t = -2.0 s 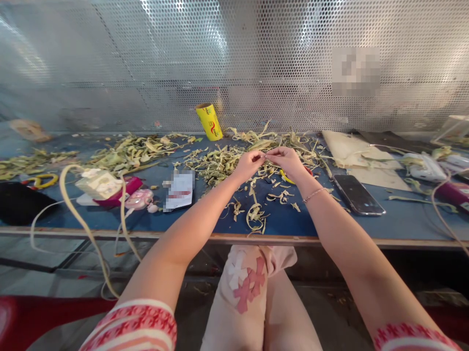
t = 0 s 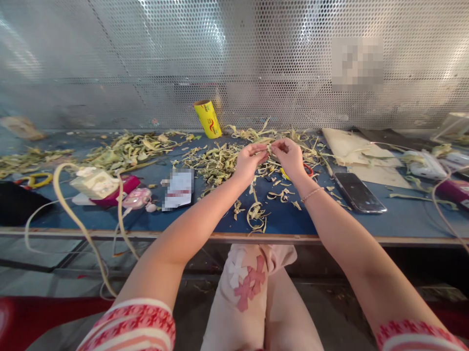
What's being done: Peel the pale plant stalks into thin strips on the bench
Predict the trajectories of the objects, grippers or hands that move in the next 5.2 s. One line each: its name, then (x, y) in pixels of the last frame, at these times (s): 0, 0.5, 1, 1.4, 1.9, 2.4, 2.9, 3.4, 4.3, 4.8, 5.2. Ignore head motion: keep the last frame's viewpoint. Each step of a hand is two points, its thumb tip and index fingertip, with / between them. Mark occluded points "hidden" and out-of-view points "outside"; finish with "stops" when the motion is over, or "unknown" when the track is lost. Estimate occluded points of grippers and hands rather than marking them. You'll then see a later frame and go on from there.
right hand: (272, 148)/(272, 147) (270, 148)/(266, 146) (268, 149)/(267, 146) (271, 147)/(269, 146) (271, 147)/(269, 148) (270, 148)/(268, 150) (271, 148)/(267, 152) (268, 147)/(271, 147) (273, 138)/(272, 144) (264, 150)/(267, 145) (267, 148)/(266, 142)

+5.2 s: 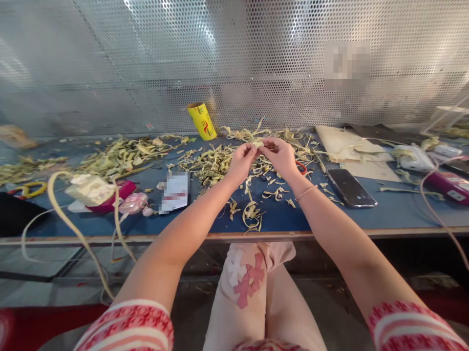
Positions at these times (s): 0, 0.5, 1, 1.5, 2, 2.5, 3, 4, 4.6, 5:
left hand: (259, 145)/(258, 149) (260, 147)/(257, 149) (260, 148)/(255, 151) (259, 150)/(255, 154) (262, 152)/(257, 155) (258, 146)/(255, 145) (260, 147)/(259, 147) (258, 146)/(255, 149) (262, 149)/(258, 151) (261, 154)/(258, 156)

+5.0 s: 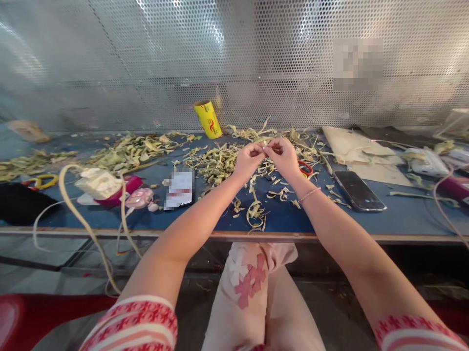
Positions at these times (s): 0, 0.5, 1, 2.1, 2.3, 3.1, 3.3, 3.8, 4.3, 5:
pale plant stalk piece: (264, 145) (264, 145) (264, 142) (265, 141) (264, 141) (265, 141) (265, 140) (270, 139) stops
left hand: (267, 154)/(263, 155) (266, 150)/(261, 154) (264, 142)/(262, 143) (268, 150)/(262, 150) (266, 149)/(260, 150) stops

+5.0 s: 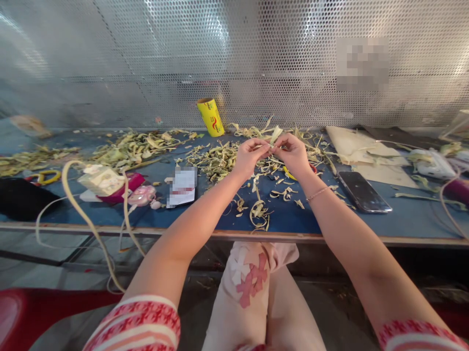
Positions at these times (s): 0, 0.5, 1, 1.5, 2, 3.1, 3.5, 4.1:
pale plant stalk piece: (274, 137) (272, 138) (274, 138) (274, 137) (274, 138) (274, 141) (271, 146) (270, 149)
left hand: (271, 145)/(266, 147) (270, 142)/(267, 145) (272, 145)/(268, 145) (269, 144)/(267, 144) (268, 146)/(268, 143) (270, 150)/(269, 148) (270, 153)/(269, 149) (271, 157)/(269, 153)

